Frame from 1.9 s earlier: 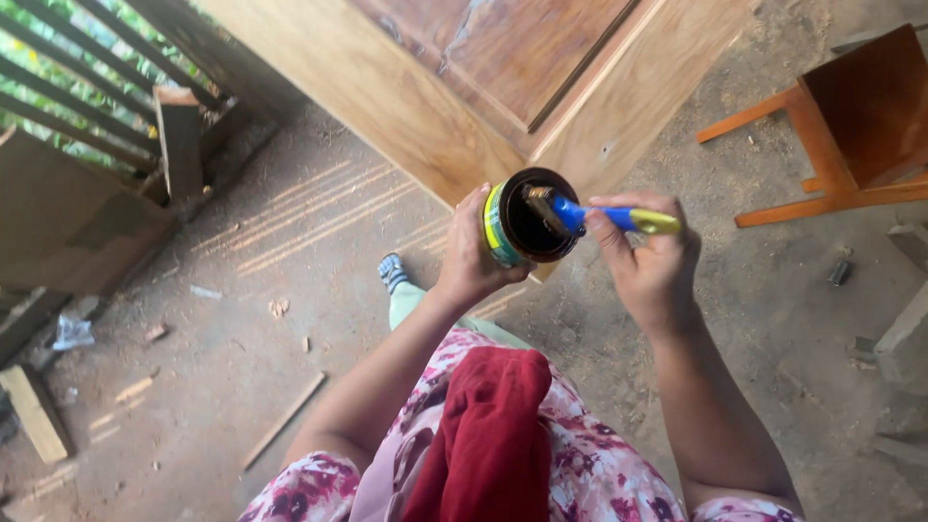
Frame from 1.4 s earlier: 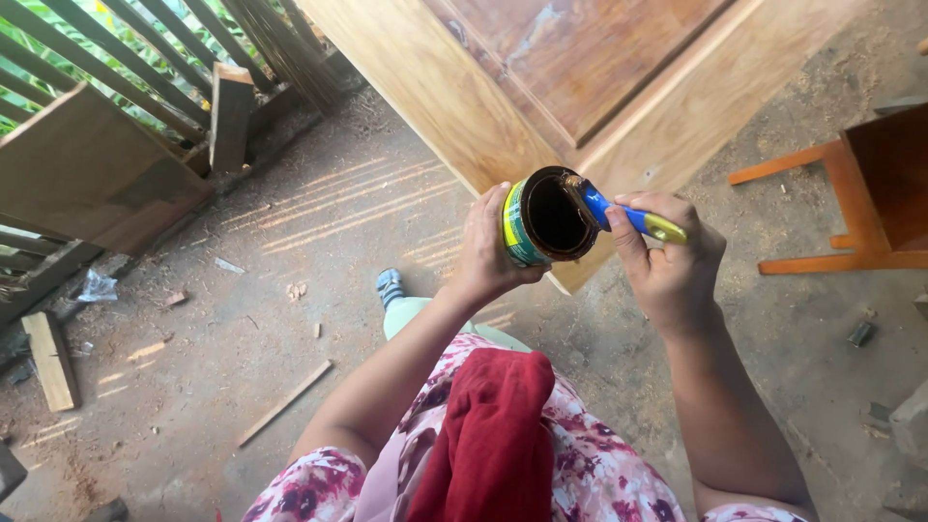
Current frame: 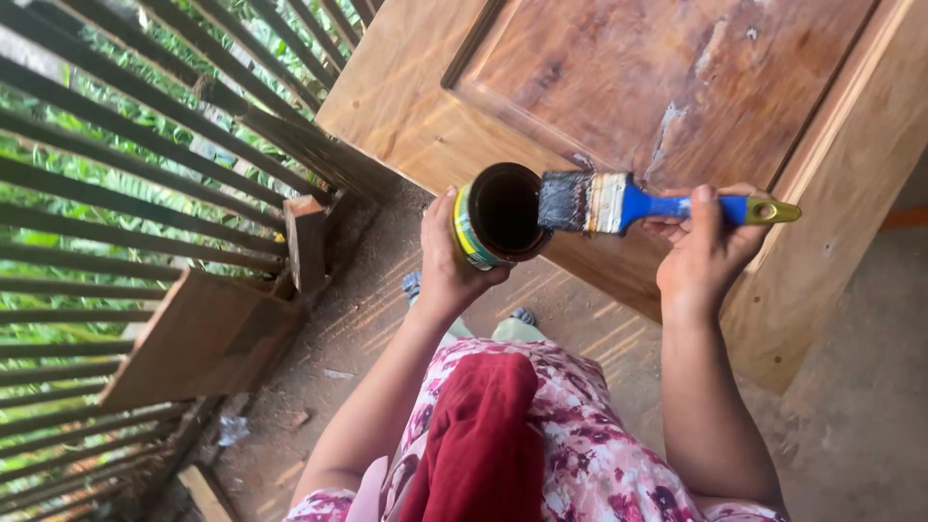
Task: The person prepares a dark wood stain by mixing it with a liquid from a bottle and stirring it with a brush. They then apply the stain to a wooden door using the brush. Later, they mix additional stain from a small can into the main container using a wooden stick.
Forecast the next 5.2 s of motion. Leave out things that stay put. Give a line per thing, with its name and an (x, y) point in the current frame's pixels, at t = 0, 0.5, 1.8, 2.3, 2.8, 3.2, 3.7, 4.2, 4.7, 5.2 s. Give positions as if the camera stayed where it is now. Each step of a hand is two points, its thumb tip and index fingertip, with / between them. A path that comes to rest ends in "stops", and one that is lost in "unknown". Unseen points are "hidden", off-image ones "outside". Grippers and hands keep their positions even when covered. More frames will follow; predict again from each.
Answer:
open yellow-green can of dark stain: (502, 216) (327, 141) (216, 84) (236, 71) (237, 55) (232, 67) (287, 104) (316, 100) (311, 93) (315, 86)
paintbrush with blue and yellow handle: (660, 206) (542, 183) (577, 226) (510, 206) (668, 278) (515, 171) (750, 298) (606, 170) (807, 303) (632, 278)
left hand: (503, 267)/(453, 193) (356, 200)/(284, 122) (255, 139)/(187, 60) (272, 133)/(221, 40) (273, 116)/(228, 24) (272, 131)/(231, 38) (329, 164)/(275, 74) (360, 163)/(310, 68) (353, 152)/(304, 63) (355, 149)/(309, 55)
right hand: (700, 191)/(720, 193) (577, 178)/(584, 188) (597, 213)/(608, 220) (536, 203)/(550, 207) (677, 277)/(665, 277) (509, 162)/(523, 165) (779, 292)/(786, 306) (605, 167)/(612, 177) (802, 286)/(810, 297) (643, 276)/(643, 284)

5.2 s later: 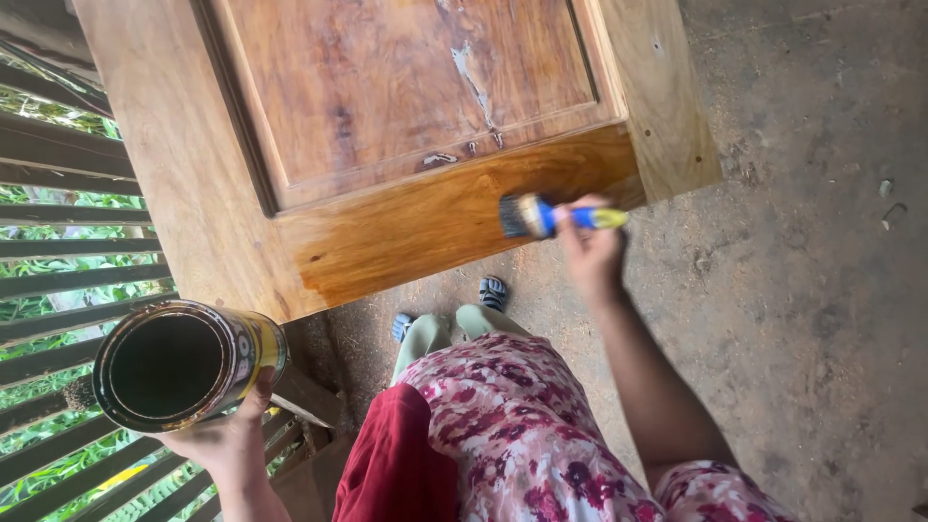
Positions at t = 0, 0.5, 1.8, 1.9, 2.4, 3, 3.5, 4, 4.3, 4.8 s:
open yellow-green can of dark stain: (181, 364) (165, 389) (71, 495) (68, 502) (93, 494) (83, 471) (82, 450) (126, 452) (162, 436) (181, 433)
paintbrush with blue and yellow handle: (558, 218) (603, 192) (190, 256) (236, 302) (278, 271) (394, 264) (352, 280) (640, 182) (364, 189) (343, 151)
left hand: (268, 370)/(146, 345) (251, 393)/(125, 374) (147, 498)/(27, 512) (141, 503)/(26, 517) (164, 490)/(57, 507) (159, 472)/(39, 478) (162, 455)/(42, 458) (207, 454)/(84, 469) (242, 442)/(117, 453) (260, 443)/(137, 450)
right hand: (565, 209)/(570, 215) (597, 186)/(602, 195) (202, 271)/(206, 264) (248, 314)/(246, 312) (294, 291)/(289, 285) (401, 254)/(411, 248) (370, 264)/(379, 254) (648, 162)/(655, 163) (365, 167)/(376, 169) (334, 118)/(340, 110)

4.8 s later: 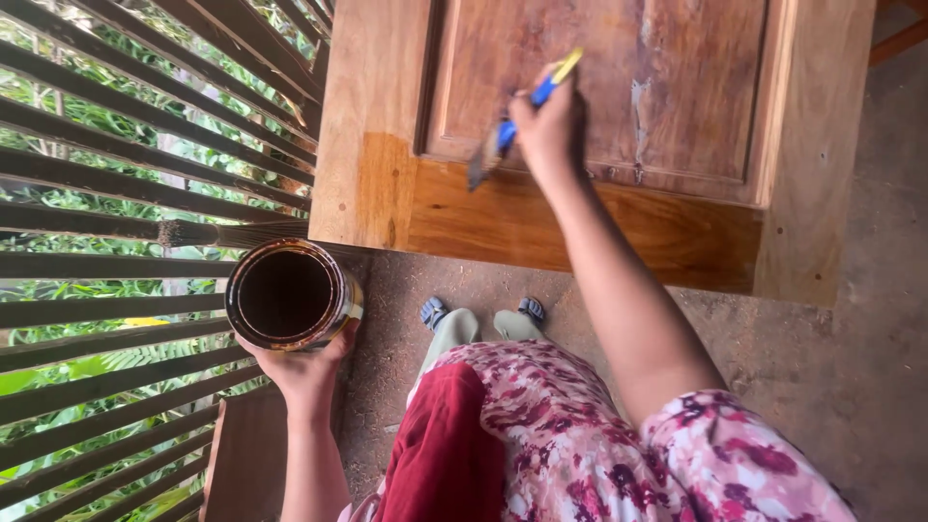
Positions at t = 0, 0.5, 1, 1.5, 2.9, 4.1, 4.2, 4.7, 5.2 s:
open yellow-green can of dark stain: (291, 294) (278, 293) (326, 266) (341, 261) (389, 236) (543, 365) (537, 380) (525, 432) (502, 507)
paintbrush with blue and yellow handle: (516, 123) (452, 123) (665, 171) (837, 203) (569, 270) (893, 205) (886, 207) (719, 379) (868, 340)
left hand: (350, 334)/(250, 291) (338, 330)/(235, 288) (385, 304)/(281, 255) (397, 305)/(306, 234) (440, 284)/(354, 209) (576, 392)/(474, 359) (571, 402)/(473, 374) (558, 471)/(471, 430) outside/(467, 499)
right hand: (524, 92)/(535, 87) (462, 86)/(478, 69) (676, 143)/(699, 126) (836, 189)/(858, 188) (570, 273)/(582, 270) outside/(926, 225) outside/(914, 222) (780, 374)/(789, 359) outside

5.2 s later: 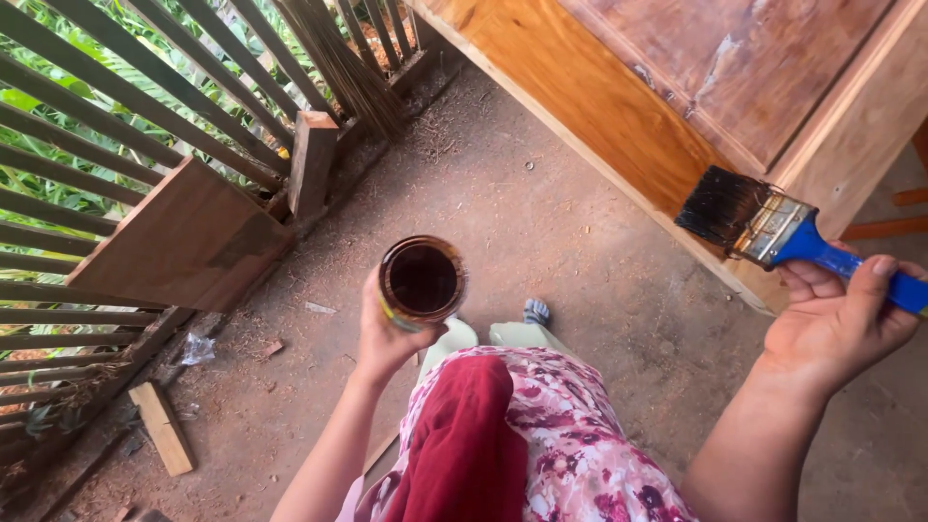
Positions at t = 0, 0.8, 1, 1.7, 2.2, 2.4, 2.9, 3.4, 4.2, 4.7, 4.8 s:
open yellow-green can of dark stain: (422, 281) (564, 373) (591, 433) outside outside outside outside outside outside outside outside
paintbrush with blue and yellow handle: (819, 252) outside (907, 250) (664, 470) outside outside outside outside outside outside outside
left hand: (448, 328)/(394, 259) (622, 414)/(552, 372) (650, 464)/(578, 442) outside outside outside outside outside outside outside outside
right hand: (876, 270)/(880, 270) outside outside (739, 513)/(717, 494) outside outside outside outside outside outside outside

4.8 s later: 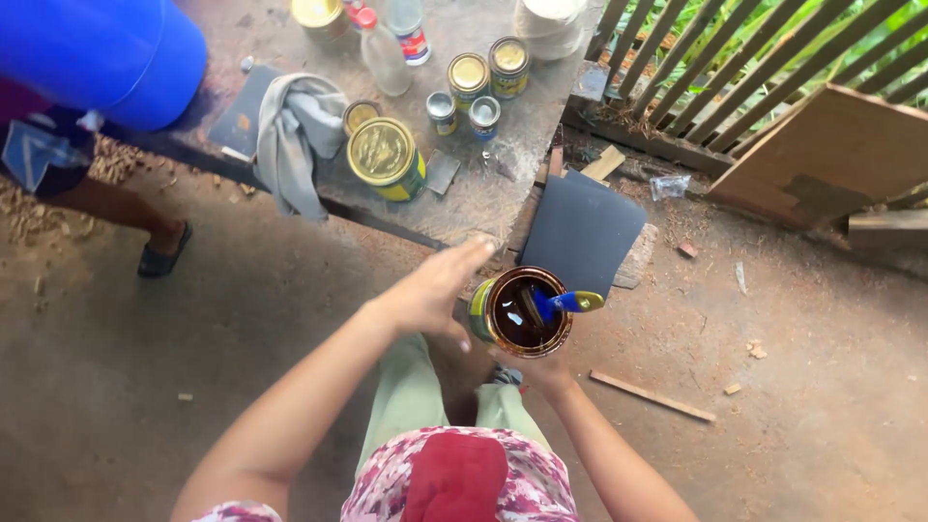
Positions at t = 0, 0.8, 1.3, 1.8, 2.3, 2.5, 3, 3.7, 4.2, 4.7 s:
open yellow-green can of dark stain: (522, 310) (479, 217) (480, 223) stops
paintbrush with blue and yellow handle: (558, 303) (497, 217) (500, 227) stops
small yellow-labelled can: (468, 81) (471, 61) (463, 43) (459, 29) (460, 23) (462, 20) (462, 24) outside stops
small gold can lid: (467, 71) (471, 54) (460, 22) (460, 3) outside outside outside outside stops
small gold can lid: (509, 55) (509, 55) (509, 55) (509, 55) (509, 55) (509, 55) (509, 55) (518, 62) (528, 60) (529, 36)
left hand: (464, 348)/(488, 243) (467, 104)/(482, 55) (471, 70)/(469, 37) (477, 52)/(471, 30) (482, 49)/(472, 40) (484, 50)/(473, 39) (483, 59)/(473, 31) (507, 82)/(524, 51) (515, 75)/(533, 49) (523, 45)/(535, 35)
right hand: (491, 351)/(516, 303) (447, 227)/(496, 203) (446, 236)/(497, 211) (439, 273)/(509, 257) (452, 312)/(520, 308) (450, 332)/(516, 335) (458, 359)/(500, 368) (462, 371)/(499, 383) (463, 375)/(498, 388) (467, 377)/(500, 390)

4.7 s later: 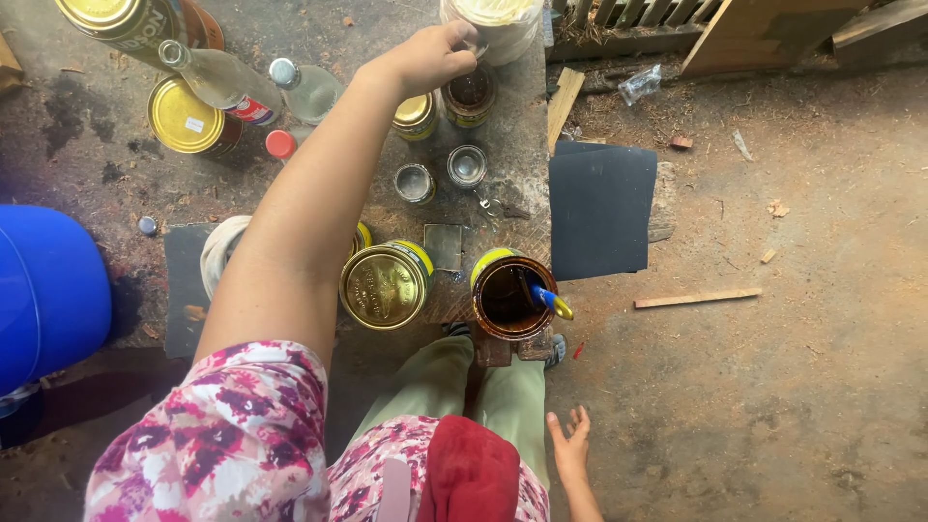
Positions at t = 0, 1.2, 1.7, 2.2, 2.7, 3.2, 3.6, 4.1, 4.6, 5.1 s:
small gold can lid: (412, 107) (412, 107) (412, 107) (412, 107) (412, 107) (412, 107) (387, 92) (384, 83) (370, 61) (414, 72)
small gold can lid: (470, 43) (471, 82) (464, 84) stops
left hand: (469, 62)/(474, 37) (475, 102)/(474, 50) (433, 114)/(420, 57) (414, 133)/(406, 75) (411, 117)/(407, 67) (416, 127)/(414, 82) (425, 126)/(419, 82) (422, 119)/(415, 77) (398, 81)/(407, 72) (411, 116)/(428, 77)
right hand: (550, 414)/(583, 405) (545, 410)/(578, 401) (547, 410)/(580, 400) (545, 405)/(578, 393) (553, 253)/(559, 243) (454, 179)/(455, 138) (446, 177)/(439, 134) (440, 184)/(439, 132) (445, 183)/(440, 134) (537, 197)/(551, 166)

